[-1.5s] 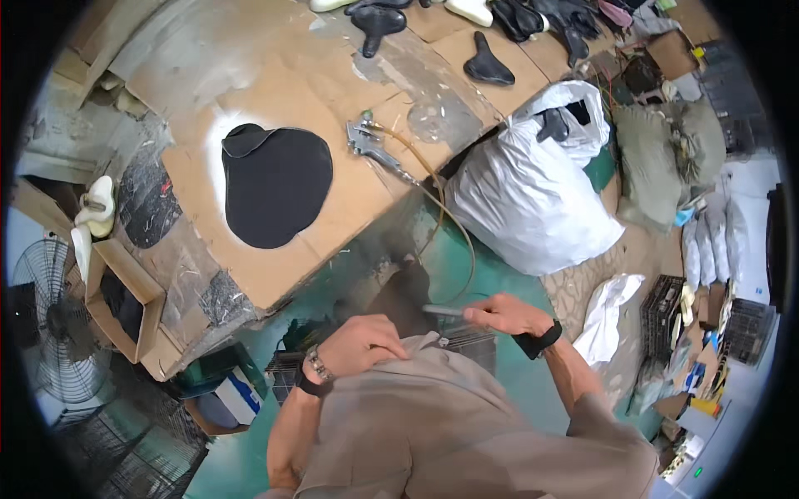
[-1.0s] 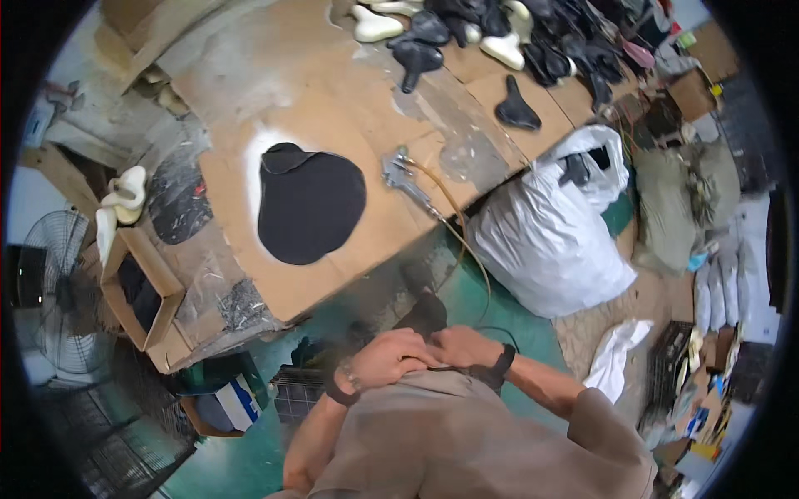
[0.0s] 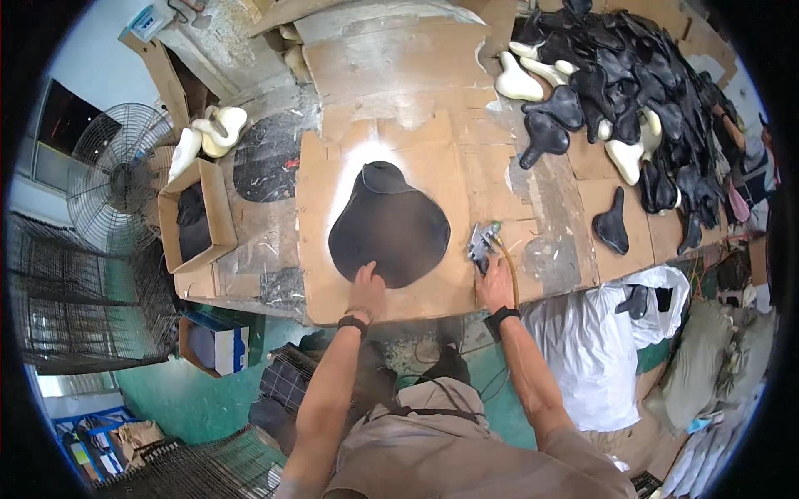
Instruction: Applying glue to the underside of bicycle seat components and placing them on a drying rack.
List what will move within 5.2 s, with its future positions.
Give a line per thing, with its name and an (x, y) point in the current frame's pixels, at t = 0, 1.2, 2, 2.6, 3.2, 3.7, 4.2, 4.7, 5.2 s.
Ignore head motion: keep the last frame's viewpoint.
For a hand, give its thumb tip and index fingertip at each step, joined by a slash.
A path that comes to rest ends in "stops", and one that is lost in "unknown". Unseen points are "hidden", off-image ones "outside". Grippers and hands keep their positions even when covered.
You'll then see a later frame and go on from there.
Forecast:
metal glue spray gun: (482, 246) (395, 494) (424, 449) (405, 457) (451, 421) (437, 444) (456, 438) (471, 439) (503, 441)
left hand: (376, 292)/(379, 285) (381, 287)/(386, 287) (338, 385)/(339, 384) (339, 361)/(341, 361) (375, 300)/(377, 293) (343, 328)/(348, 322) (346, 376)/(348, 375) (343, 301)/(344, 297) (357, 272)/(351, 264)
right hand: (483, 273)/(492, 258) (440, 467)/(450, 440) (463, 427)/(470, 393) (452, 442)/(450, 403) (482, 403)/(489, 365) (474, 432)/(474, 395) (486, 425)/(495, 387) (497, 432)/(504, 399) (510, 435)/(522, 398)

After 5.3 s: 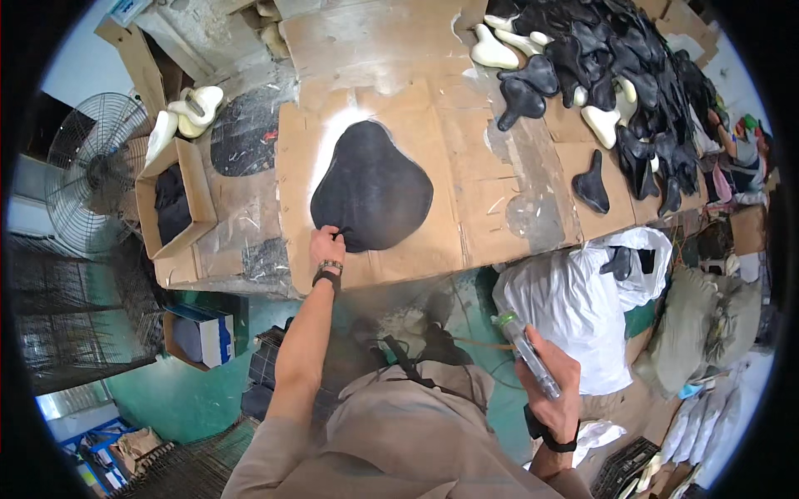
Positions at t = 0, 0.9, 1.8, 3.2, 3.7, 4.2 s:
metal glue spray gun: (528, 356) (373, 242) (392, 238) (325, 348) (326, 351) (323, 358)
black saddle cover: (371, 190) (359, 127) (200, 140) (260, 457) (281, 434) (280, 424)
left hand: (339, 237)/(333, 232) (338, 183)/(346, 169) (215, 157)/(214, 152) (304, 453)/(302, 453) (321, 436)/(324, 438) (318, 401)/(314, 399)
right hand: (519, 374)/(528, 330) (392, 253)/(385, 214) (404, 256)/(384, 221) (333, 354)/(323, 346) (323, 361)/(331, 344) (328, 366)/(314, 344)

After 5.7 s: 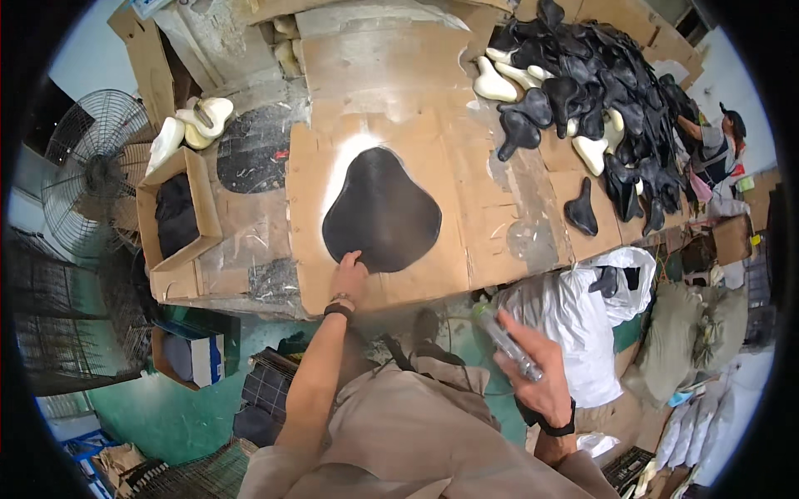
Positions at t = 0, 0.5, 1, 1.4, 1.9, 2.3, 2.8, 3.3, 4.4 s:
metal glue spray gun: (507, 342) (514, 346) (495, 297) (514, 339) (512, 329) (527, 320) (532, 345) (544, 335) (532, 323)
black saddle cover: (381, 213) (381, 213) (381, 213) (381, 213) (381, 213) (381, 213) (381, 214) (375, 213) (323, 178)
left hand: (354, 277)/(359, 273) (315, 331)/(319, 326) (339, 304)/(346, 293) (346, 298)/(352, 287) (331, 312)/(334, 303) (336, 288)/(339, 279) (346, 251)/(337, 245) (339, 246)/(335, 246) (301, 196)/(299, 165)
right hand: (501, 361)/(502, 314) (511, 364)/(509, 318) (490, 316)/(491, 269) (516, 357)/(511, 316) (508, 353)/(504, 306) (519, 343)/(526, 302) (524, 363)/(530, 321) (538, 354)/(544, 312) (526, 340)/(532, 298)

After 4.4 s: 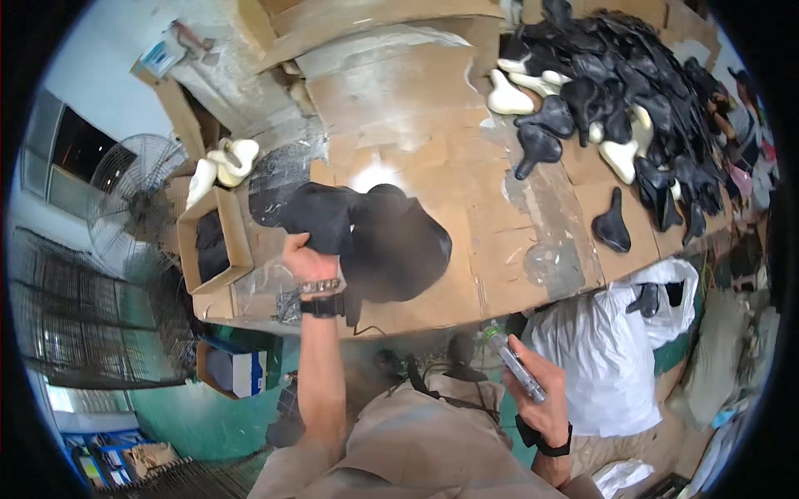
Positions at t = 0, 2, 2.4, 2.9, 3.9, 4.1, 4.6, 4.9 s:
metal glue spray gun: (513, 364) (341, 451) (412, 406) (490, 383) (484, 397) (451, 372) (483, 353) (477, 364)
black saddle cover: (320, 218) outside stops
left hand: (303, 235)/(302, 207) (391, 434)/(392, 436) (366, 411)/(374, 412) (375, 415)/(378, 415) (350, 387)/(355, 386) (350, 380)/(354, 380) (357, 386)/(359, 387) (358, 380)/(361, 378)
right hand: (507, 381)/(513, 338) (343, 458)/(335, 440) (415, 421)/(403, 387) (492, 402)/(486, 360) (490, 413)/(488, 372) (455, 391)/(446, 348) (486, 371)/(484, 328) (491, 393)/(480, 337)

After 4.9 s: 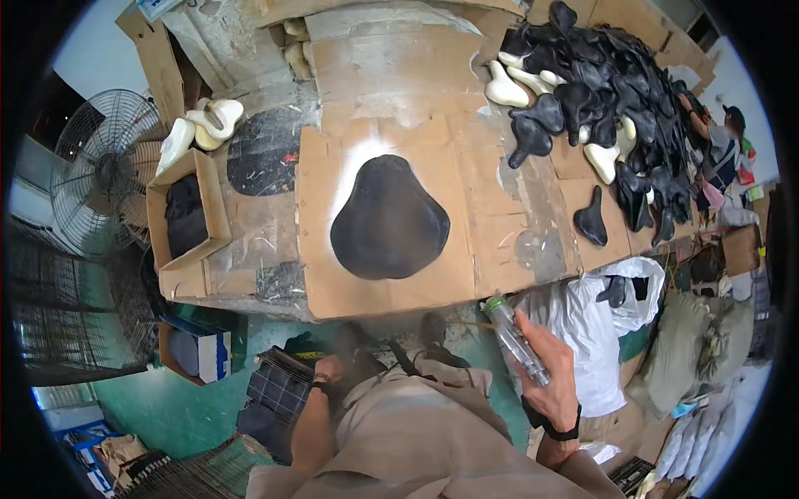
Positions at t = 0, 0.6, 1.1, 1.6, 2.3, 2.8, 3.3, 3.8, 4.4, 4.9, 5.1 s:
metal glue spray gun: (514, 338) (519, 373) (519, 372) (529, 378) (535, 339) (521, 350) (429, 415) (377, 477) (391, 463) (513, 363) (542, 333)
black saddle cover: (390, 221) (390, 221) (390, 221) (391, 219) (400, 187) (297, 388) (367, 469) outside (361, 497) hidden hidden
left hand: (336, 362)/(337, 361) (325, 335)/(328, 332) (333, 300)/(329, 303) (352, 249)/(343, 244) (337, 202)/(341, 182) (312, 420)/(306, 409) (384, 484)/(380, 477) outside (394, 414)/(397, 413) (355, 423)/(362, 422) (353, 419)/(359, 418)
right hand: (525, 365)/(521, 312) (518, 386)/(525, 344) (508, 392)/(517, 356) (524, 391)/(534, 355) (535, 355)/(536, 322) (527, 358)/(509, 338) (445, 419)/(414, 411) (384, 494)/(374, 463) (396, 474)/(385, 455) (519, 378)/(516, 346) (537, 355)/(539, 318)

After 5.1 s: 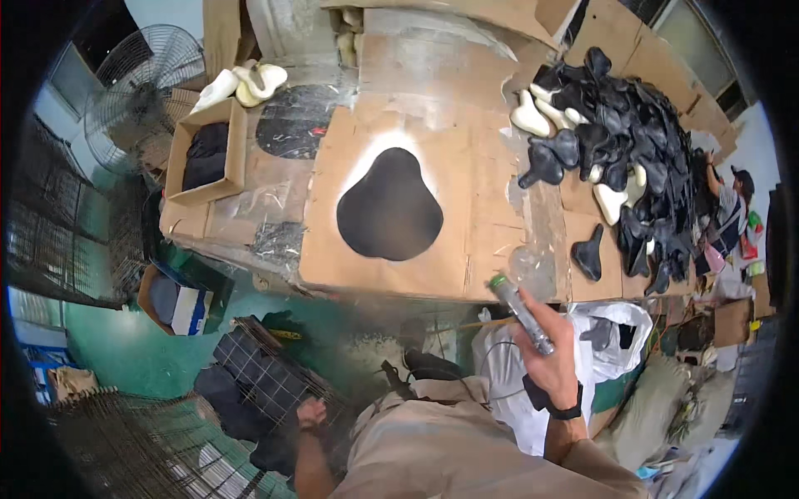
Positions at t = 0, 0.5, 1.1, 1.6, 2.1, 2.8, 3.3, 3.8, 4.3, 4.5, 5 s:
metal glue spray gun: (521, 313) (506, 283) (478, 339) (475, 287) (488, 317) (503, 334) (503, 370) (517, 337) (499, 311) (487, 321) (437, 409)
black saddle cover: (390, 208) (390, 208) (390, 208) (390, 208) (390, 208) (390, 208) (386, 204) (385, 201) (344, 162) (275, 265) (332, 474)
left hand: (311, 401)/(317, 402) (325, 380)/(326, 377) (301, 332)/(306, 331) (310, 354)/(308, 354) (311, 339)/(309, 345) (311, 292)/(313, 287) (341, 240)/(331, 229) (333, 226)/(331, 225) (286, 211)/(292, 192) (270, 325)/(264, 305) (360, 476)/(363, 473)
right hand: (513, 337)/(519, 297) (504, 303)/(508, 261) (473, 356)/(476, 315) (470, 310)/(481, 266) (484, 340)/(494, 290) (494, 359)/(506, 316) (489, 390)/(498, 348) (510, 355)/(522, 315) (494, 325)/(490, 291) (487, 334)/(471, 306) (455, 415)/(423, 405)

